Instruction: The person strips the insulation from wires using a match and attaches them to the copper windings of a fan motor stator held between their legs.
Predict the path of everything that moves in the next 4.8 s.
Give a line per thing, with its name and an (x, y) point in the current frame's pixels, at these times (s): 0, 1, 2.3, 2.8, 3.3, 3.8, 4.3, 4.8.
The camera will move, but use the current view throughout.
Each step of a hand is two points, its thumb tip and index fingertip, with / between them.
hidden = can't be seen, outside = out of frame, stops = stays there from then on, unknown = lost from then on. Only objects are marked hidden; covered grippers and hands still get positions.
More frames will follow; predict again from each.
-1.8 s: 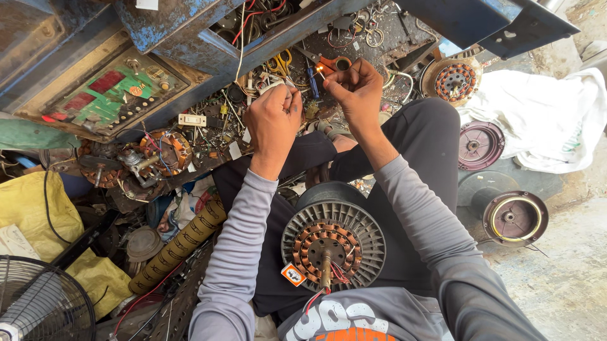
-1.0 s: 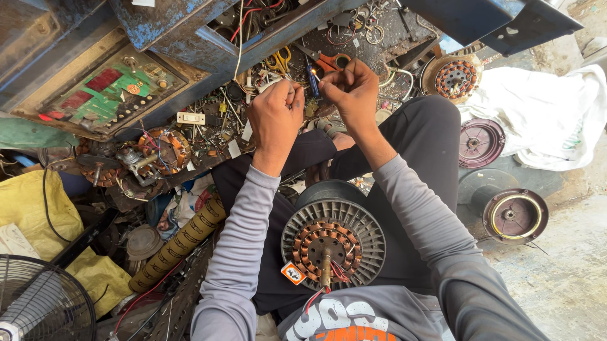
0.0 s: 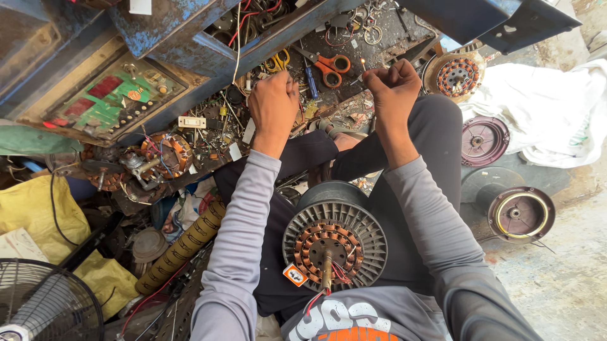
wooden matchstick: (364, 66) (355, 77) (342, 101) (341, 104) (340, 106) (339, 110) (339, 111) (338, 116)
left hand: (296, 84)/(286, 90) (314, 52)/(287, 69) (336, 78)/(304, 87) (330, 72)/(299, 81) (325, 64)/(294, 75) (318, 58)/(289, 69) (311, 54)/(282, 68) (308, 53)/(280, 68)
right hand: (369, 74)/(393, 81) (363, 83)/(388, 87) (352, 106)/(380, 95) (351, 109)/(381, 98) (349, 110)/(379, 98) (348, 113)/(380, 100) stops

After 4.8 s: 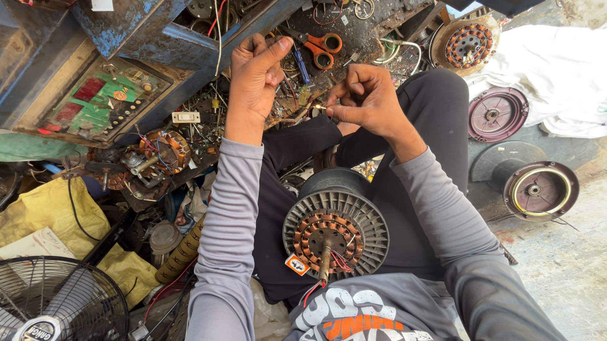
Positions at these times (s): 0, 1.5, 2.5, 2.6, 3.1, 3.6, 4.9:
wooden matchstick: (321, 108) (339, 69) (343, 71) (342, 71) (326, 70) (317, 61) (323, 59)
left hand: (284, 44)/(256, 62) (268, 71)/(264, 70) (287, 63)/(277, 55) (287, 60)/(278, 53) (303, 74)/(289, 74) (305, 69)/(288, 64) (294, 70)/(279, 63)
right hand: (331, 109)/(365, 91) (348, 74)/(376, 74) (350, 75)/(379, 75) (349, 75)/(378, 75) (334, 76)/(361, 72) (323, 66)/(353, 67) (329, 64)/(358, 64)

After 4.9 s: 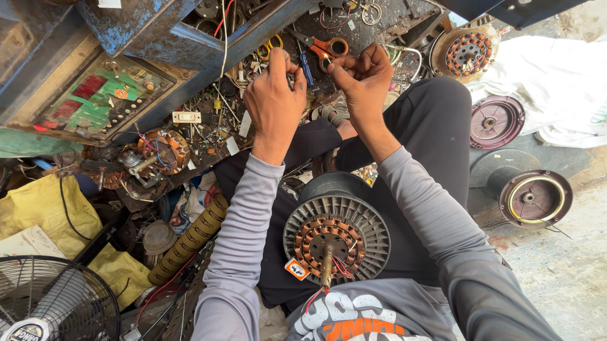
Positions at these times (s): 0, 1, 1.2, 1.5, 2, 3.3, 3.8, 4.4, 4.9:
wooden matchstick: (328, 61) (333, 63) (332, 63) (333, 62) (346, 62) (354, 61) (333, 66) (334, 64) (332, 71)
left hand: (299, 70)/(285, 63) (286, 63)/(272, 55) (284, 62)/(268, 56) (281, 61)/(265, 55) (295, 58)/(278, 54) (334, 26)/(318, 18) (341, 34)/(321, 25) (341, 34)/(322, 23) (339, 31)/(321, 18)
right hand: (333, 66)/(363, 66) (338, 66)/(368, 69) (338, 67)/(367, 68) (339, 66)/(368, 68) (352, 69)/(380, 73) (362, 65)/(388, 62) (340, 69)/(371, 57) (341, 67)/(373, 56) (340, 72)/(374, 59)

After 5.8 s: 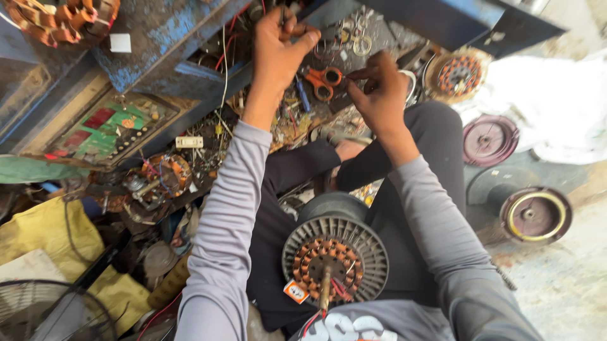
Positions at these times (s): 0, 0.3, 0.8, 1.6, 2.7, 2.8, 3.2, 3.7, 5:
thin copper wire: hidden hidden hidden (169, 323) outside outside outside outside hidden
left hand: (316, 35)/(295, 30) (314, 34)/(292, 36) (297, 35)/(292, 60) (137, 338)/outside outside outside outside outside (226, 305)/(216, 298)
right hand: (349, 81)/(367, 70) (384, 74)/(383, 48) (369, 99)/(374, 98) (344, 135)/(345, 122) outside outside outside outside (288, 133)/(286, 133)

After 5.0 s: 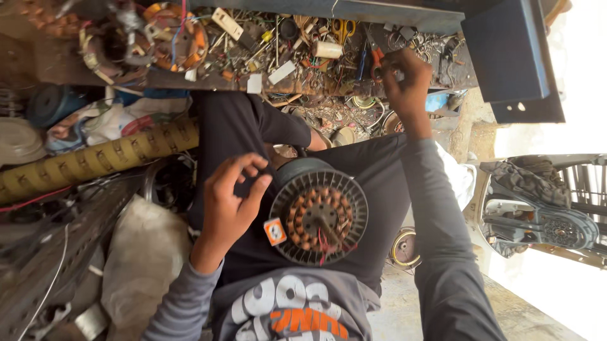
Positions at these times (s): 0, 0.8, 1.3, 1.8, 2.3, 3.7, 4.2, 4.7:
left hand: (266, 173)/(259, 160) (253, 146)/(247, 137) (281, 128)/(270, 103) (345, 267)/(334, 249) outside (329, 312)/(329, 310) (327, 314)/(323, 312) (327, 319)/(323, 314)
right hand: (386, 64)/(387, 63) (356, 12)/(357, 5) (372, 33)/(374, 38) (367, 243)/(371, 249) outside (398, 304)/(403, 301) (377, 301)/(388, 293) (356, 322)/(355, 321)

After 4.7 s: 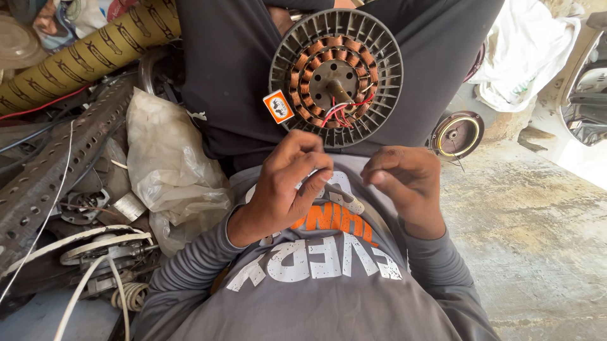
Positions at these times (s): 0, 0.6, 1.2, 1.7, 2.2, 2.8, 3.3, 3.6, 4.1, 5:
small dark sandpaper scrap: hidden (321, 147) (322, 148) (320, 146) (316, 153) (312, 157) hidden hidden hidden hidden
left hand: (331, 170)/(327, 165) (331, 157)/(333, 167) (328, 154)/(330, 164) (326, 152)/(328, 163) (326, 161)/(330, 173) (324, 166)/(329, 176) (336, 178)/(331, 178) stops
right hand: (372, 176)/(371, 178) (393, 144)/(384, 158) (380, 153)/(378, 164) (370, 159)/(373, 169) (371, 155)/(369, 155) (347, 172)/(366, 158) (352, 176)/(359, 166) (351, 178)/(368, 157) (361, 185)/(370, 162) (368, 182)/(373, 193)

